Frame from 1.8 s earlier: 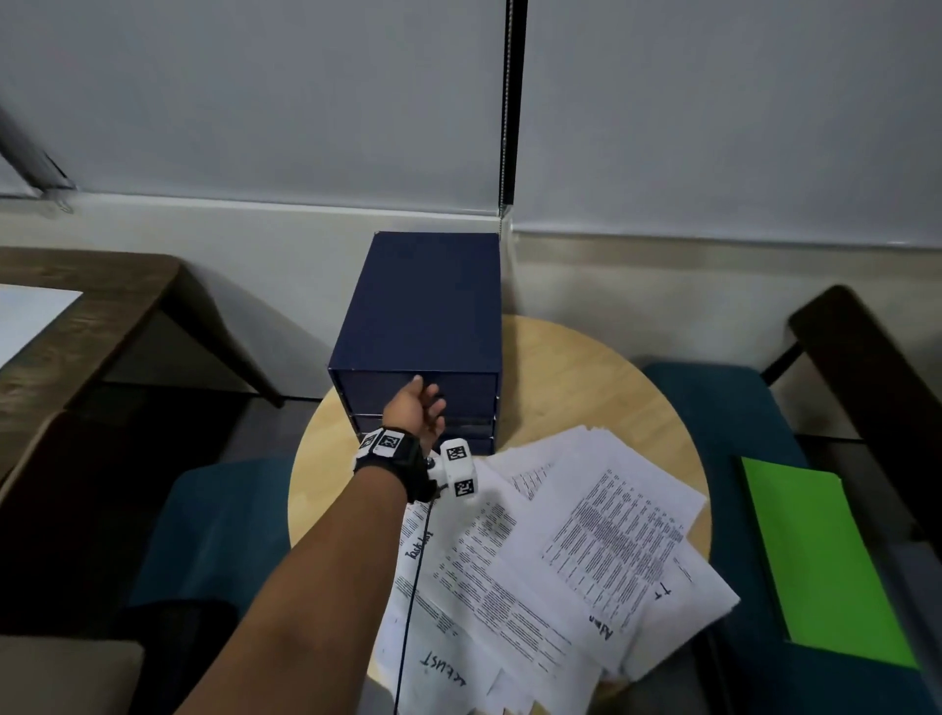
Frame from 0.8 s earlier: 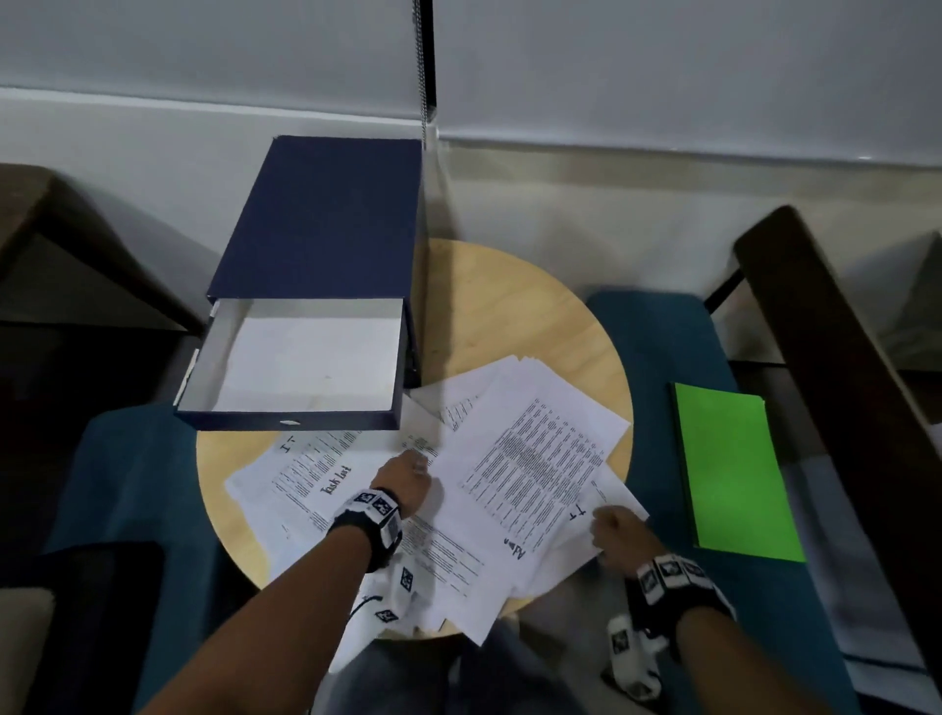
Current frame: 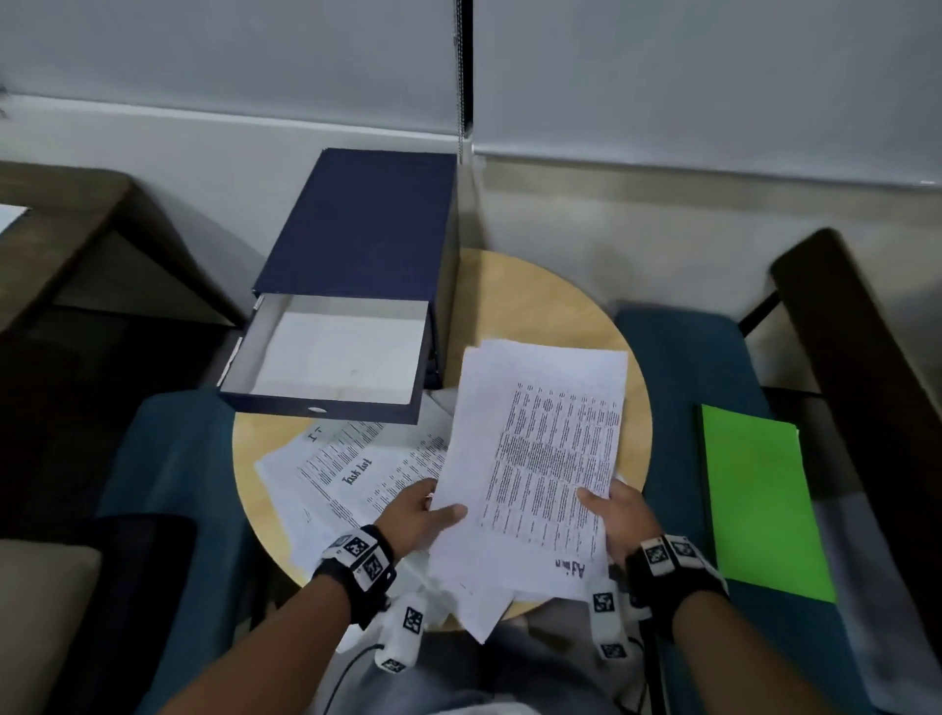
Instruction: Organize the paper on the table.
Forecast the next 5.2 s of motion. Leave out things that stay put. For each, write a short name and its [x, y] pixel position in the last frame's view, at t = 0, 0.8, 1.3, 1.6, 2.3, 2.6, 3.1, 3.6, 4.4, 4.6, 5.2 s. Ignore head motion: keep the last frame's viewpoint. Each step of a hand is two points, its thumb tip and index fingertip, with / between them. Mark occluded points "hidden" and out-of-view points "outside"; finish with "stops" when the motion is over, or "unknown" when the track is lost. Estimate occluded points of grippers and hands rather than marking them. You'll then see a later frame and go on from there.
stack of printed white papers: [536, 466] [589, 479] [575, 473] [575, 478] [572, 484] [566, 485] [572, 510] [564, 506] [591, 378] [575, 401] [570, 435]
printed sheets headed Task list in black: [397, 486] [426, 504] [435, 494] [442, 489] [464, 480] [494, 430] [498, 350] [566, 499] [593, 378] [577, 402] [573, 429]
left hand: [467, 503]/[459, 499] [354, 508]/[361, 507] [398, 506]/[386, 516] [407, 510]/[402, 509] [431, 512]/[438, 450] [458, 467]/[464, 416] [426, 357]/[426, 339] [509, 471]/[514, 459] [537, 384]/[524, 362] [520, 415]/[527, 383] [512, 416]/[496, 390]
right hand: [578, 493]/[571, 482] [610, 494]/[644, 498] [595, 471]/[636, 473] [604, 483]/[627, 484] [610, 493]/[606, 493] [614, 501]/[596, 489] [601, 489]/[601, 486] [609, 510]/[604, 489] [629, 423]/[625, 417] [606, 435]/[605, 431] [621, 427]/[614, 415]

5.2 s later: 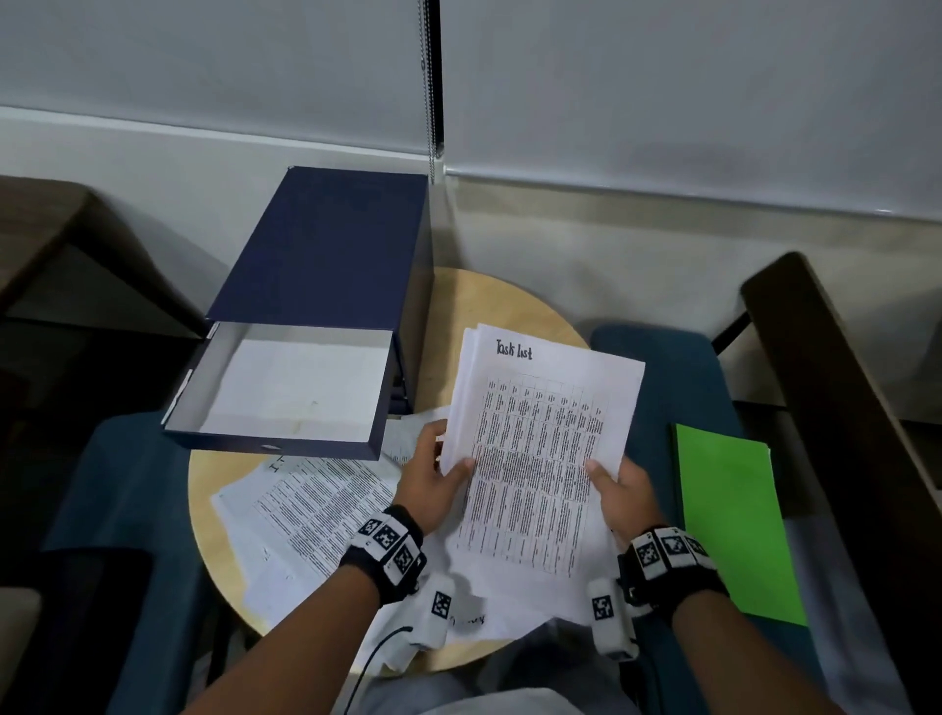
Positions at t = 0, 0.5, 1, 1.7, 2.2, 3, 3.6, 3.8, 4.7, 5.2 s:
stack of printed white papers: [539, 469] [496, 518] [417, 550] [402, 551] [392, 548] [505, 501] [508, 478] [488, 497] [447, 519] [451, 511]
printed sheets headed Task list in black: [539, 469] [496, 518] [417, 550] [402, 551] [392, 548] [433, 470] hidden hidden hidden hidden
printed sheet with red TASK LIST heading: hidden hidden hidden hidden hidden hidden hidden hidden [538, 502] [621, 440]
left hand: [477, 455]/[460, 427] [439, 505]/[434, 484] [355, 555]/[351, 546] [345, 548]/[341, 540] [334, 543]/[331, 529] [429, 499]/[433, 475] [448, 483]/[444, 463] [443, 485]/[435, 481] [399, 511]/[388, 517] [405, 505]/[396, 509]
right hand: [590, 462]/[583, 449] [550, 495]/[542, 495] [541, 513]/[562, 489] [526, 532]/[535, 522] [525, 522]/[529, 515] [570, 542]/[573, 532] [545, 527]/[545, 501] [537, 529]/[542, 499] [572, 523]/[579, 533] [684, 489]/[689, 501]

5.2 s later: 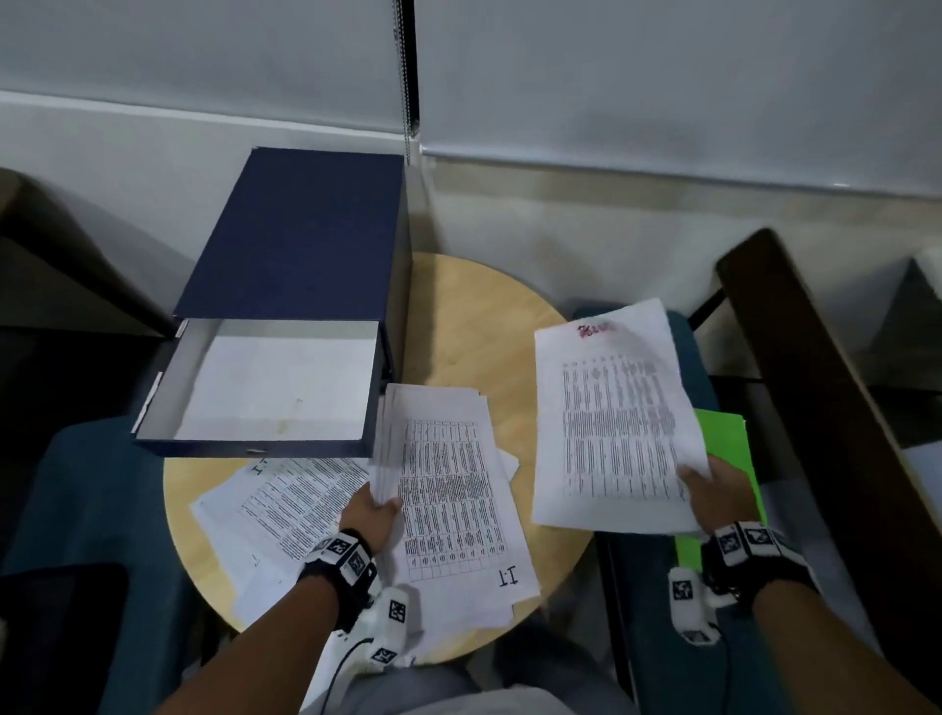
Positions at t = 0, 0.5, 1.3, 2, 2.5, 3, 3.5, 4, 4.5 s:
stack of printed white papers: [449, 501] [523, 470] [546, 431] [515, 507] [515, 508] [541, 510] [557, 550] [545, 531] [557, 523]
printed sheet with red TASK LIST heading: [615, 420] [533, 464] [546, 431] [518, 507] [517, 508] [541, 510] [557, 550] [557, 438] hidden
left hand: [401, 498]/[392, 502] [457, 459]/[467, 452] [488, 457]/[475, 438] [290, 554]/[256, 570] [289, 551]/[286, 535] [385, 511]/[385, 519] [474, 415]/[470, 405] [468, 517]/[473, 493] [502, 509]/[503, 500]
right hand: [679, 466]/[684, 477] [578, 516]/[585, 498] [578, 475]/[580, 464] [559, 514]/[563, 515] [558, 515]/[562, 517] [588, 519]/[590, 518] [589, 525]/[596, 524] [610, 489]/[588, 510] [587, 552]/[606, 519]

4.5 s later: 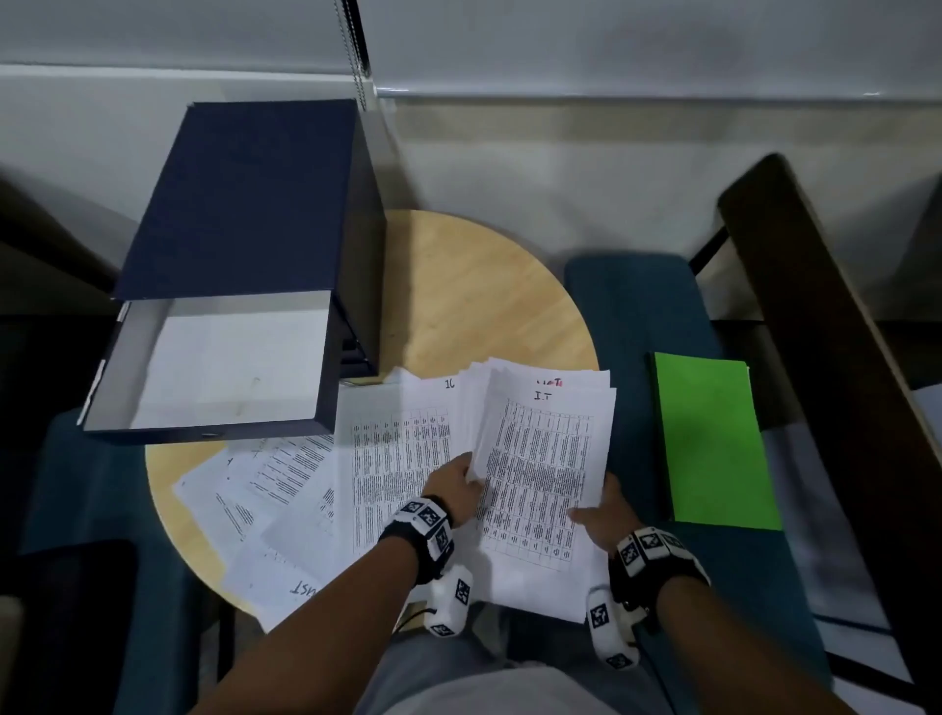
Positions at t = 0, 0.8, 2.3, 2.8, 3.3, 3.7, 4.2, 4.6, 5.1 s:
stack of printed white papers: [537, 486] [533, 481] [529, 485] [519, 481] [512, 482] [512, 479] [510, 479] [516, 478] [507, 480]
left hand: [478, 476]/[481, 467] [343, 482]/[340, 476] [393, 371]/[398, 378] [441, 452]/[423, 450] [298, 509]/[299, 492] [312, 505]/[304, 486] [338, 473]/[332, 477] [357, 464]/[360, 466] [400, 397]/[397, 395]
right hand: [568, 514]/[590, 480] [569, 510]/[584, 489] [573, 502]/[575, 483] [585, 451]/[564, 471] [560, 506]/[574, 488] [558, 505]/[573, 486] [556, 502]/[570, 484] [563, 505]/[584, 487] [556, 495]/[571, 488]

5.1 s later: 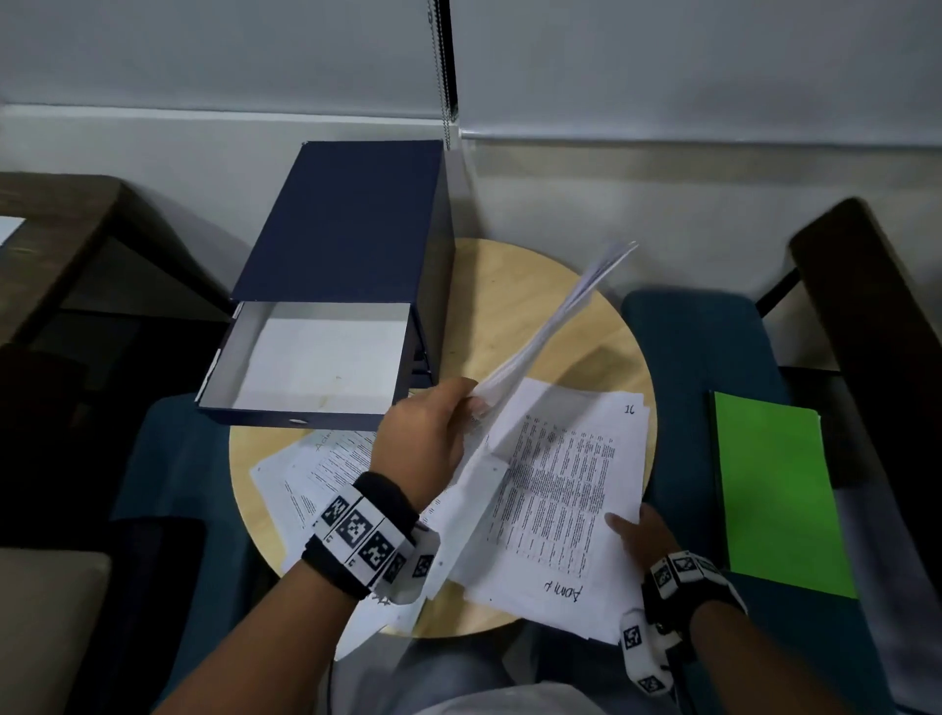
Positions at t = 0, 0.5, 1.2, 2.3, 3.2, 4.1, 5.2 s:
left hand: [473, 398]/[469, 397] [490, 463]/[476, 446] [432, 517]/[439, 513] [335, 505]/[337, 509] [497, 461]/[489, 431] [340, 514]/[314, 491] [437, 404]/[430, 411]
right hand: [606, 521]/[622, 517] [658, 473]/[604, 502] [605, 531]/[619, 512] [611, 532]/[617, 512] [633, 486]/[620, 501] [598, 535]/[623, 517] [608, 539]/[628, 515]

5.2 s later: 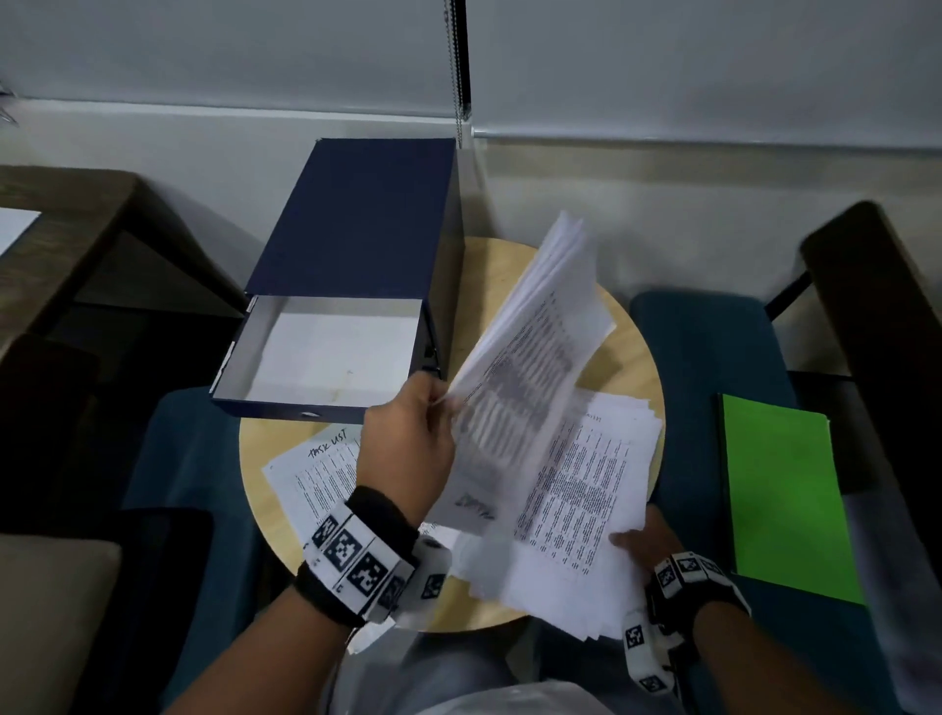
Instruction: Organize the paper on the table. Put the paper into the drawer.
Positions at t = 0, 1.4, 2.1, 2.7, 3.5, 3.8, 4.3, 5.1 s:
stack of printed white papers: [571, 509] [570, 491] [556, 558] [562, 493] [579, 369] [560, 389] [552, 384] [554, 392]
left hand: [450, 399]/[444, 405] [378, 511]/[378, 483] [470, 382]/[467, 357] [507, 481]/[483, 483] [499, 407]/[485, 369] [479, 414]/[475, 365] [501, 374]/[484, 351] [480, 332]/[479, 334]
right hand: [615, 539]/[635, 515] [606, 532]/[621, 515] [605, 524]/[603, 528] [610, 495]/[610, 500] [623, 429]/[626, 408] [631, 433]/[649, 374] [610, 404]/[633, 373] [644, 355]/[642, 364]

